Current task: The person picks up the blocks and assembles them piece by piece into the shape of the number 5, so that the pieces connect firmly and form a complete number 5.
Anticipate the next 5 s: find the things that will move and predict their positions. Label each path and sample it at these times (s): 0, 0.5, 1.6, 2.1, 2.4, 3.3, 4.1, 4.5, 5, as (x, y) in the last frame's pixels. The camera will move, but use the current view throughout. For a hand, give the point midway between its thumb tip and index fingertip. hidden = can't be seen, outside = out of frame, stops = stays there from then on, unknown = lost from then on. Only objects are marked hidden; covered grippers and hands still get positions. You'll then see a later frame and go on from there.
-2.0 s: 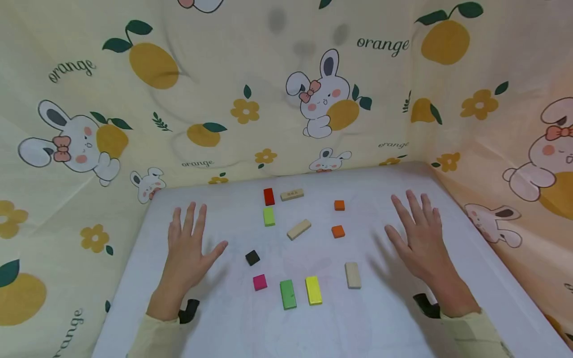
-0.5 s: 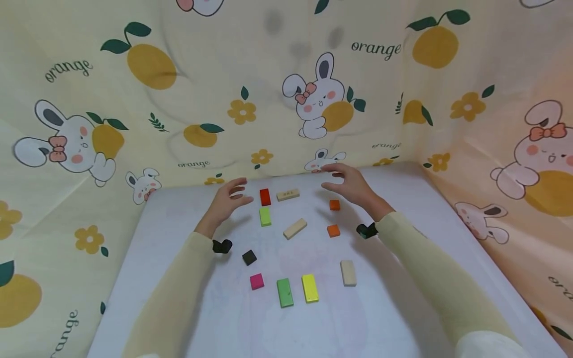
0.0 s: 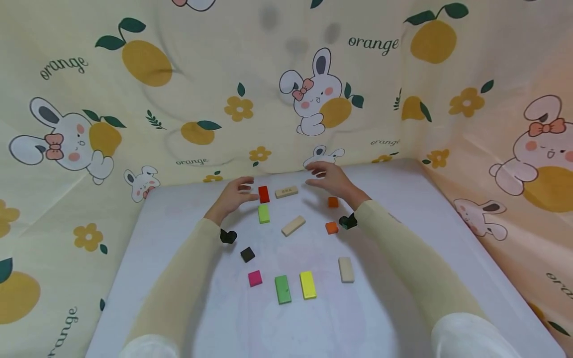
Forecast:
red rectangular block: (263, 194) (263, 194) (264, 192) (264, 192) (272, 192) (277, 195) (278, 196) hidden hidden
left hand: (261, 186) (268, 190) (270, 192) (270, 191) (278, 192) (282, 196) (285, 195) (290, 198) (290, 197)
right hand: (311, 175) (302, 180) (297, 187) (298, 188) (302, 186) (302, 189) (302, 189) (303, 189) (320, 179)

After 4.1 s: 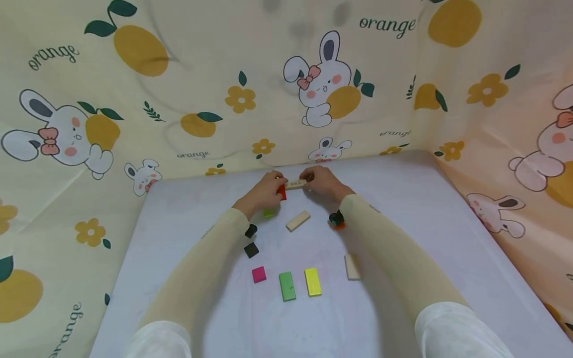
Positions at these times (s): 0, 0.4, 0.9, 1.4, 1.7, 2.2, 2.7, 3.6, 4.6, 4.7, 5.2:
small orange square block: (338, 197) (338, 197) (338, 197) (338, 197) (337, 196) (334, 190) (322, 177) (310, 182) stops
left hand: (289, 190) (295, 193) (295, 192) (295, 192) (296, 192) (295, 191) (295, 191) (295, 192) (295, 189) (296, 188) (282, 172)
right hand: (308, 183) (308, 183) (326, 173) (341, 192) (341, 196) (338, 190) (325, 178) (314, 184) (312, 184) (313, 184) (318, 174)

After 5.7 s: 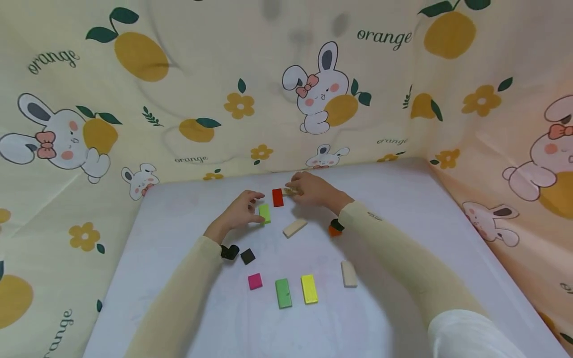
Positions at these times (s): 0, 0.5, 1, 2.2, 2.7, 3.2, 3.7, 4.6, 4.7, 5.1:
lime green rectangular block: (265, 213) (265, 213) (268, 214) (281, 213) stops
left hand: (271, 207) (272, 213) (274, 213) (287, 214) stops
right hand: (296, 190) (291, 195) (292, 195) (292, 196) (292, 196) (291, 196) (297, 193) (300, 226) (301, 226) (304, 222)

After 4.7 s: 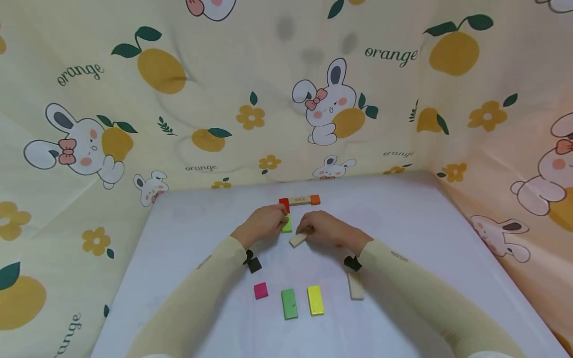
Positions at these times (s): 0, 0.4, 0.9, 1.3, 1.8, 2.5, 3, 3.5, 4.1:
plain wooden block: (299, 239) (302, 232) (303, 221) (301, 223) (300, 224) (302, 224) (306, 224) stops
left hand: (291, 224) (290, 224) (290, 225) (290, 225) (289, 224) (292, 208) (302, 230) (307, 237) (307, 237)
right hand: (307, 235) (311, 231) (312, 221) (310, 223) (309, 224) (310, 224) (311, 224) (312, 223) (338, 221)

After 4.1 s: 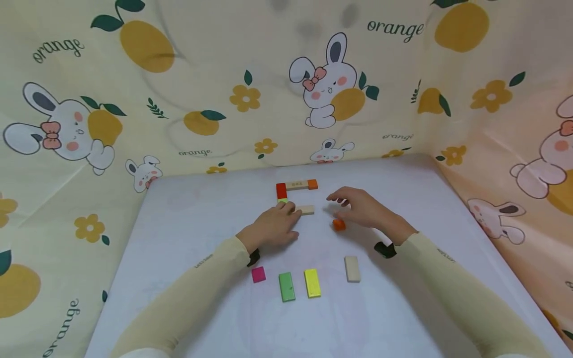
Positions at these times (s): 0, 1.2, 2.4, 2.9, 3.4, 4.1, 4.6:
small orange square block: (338, 224) (330, 209) (317, 208) stops
right hand: (336, 207) (333, 210) (321, 209) (320, 210) (319, 211) (321, 208) (348, 210)

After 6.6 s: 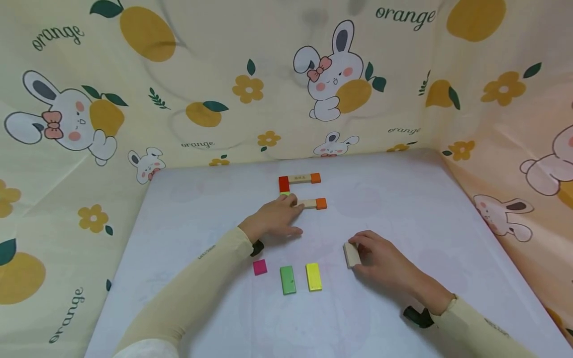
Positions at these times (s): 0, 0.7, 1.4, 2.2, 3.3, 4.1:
plain wooden block: (352, 255) (333, 224) (325, 217) stops
right hand: (356, 255) (337, 224) (329, 218) (328, 217) (325, 210) (324, 211)

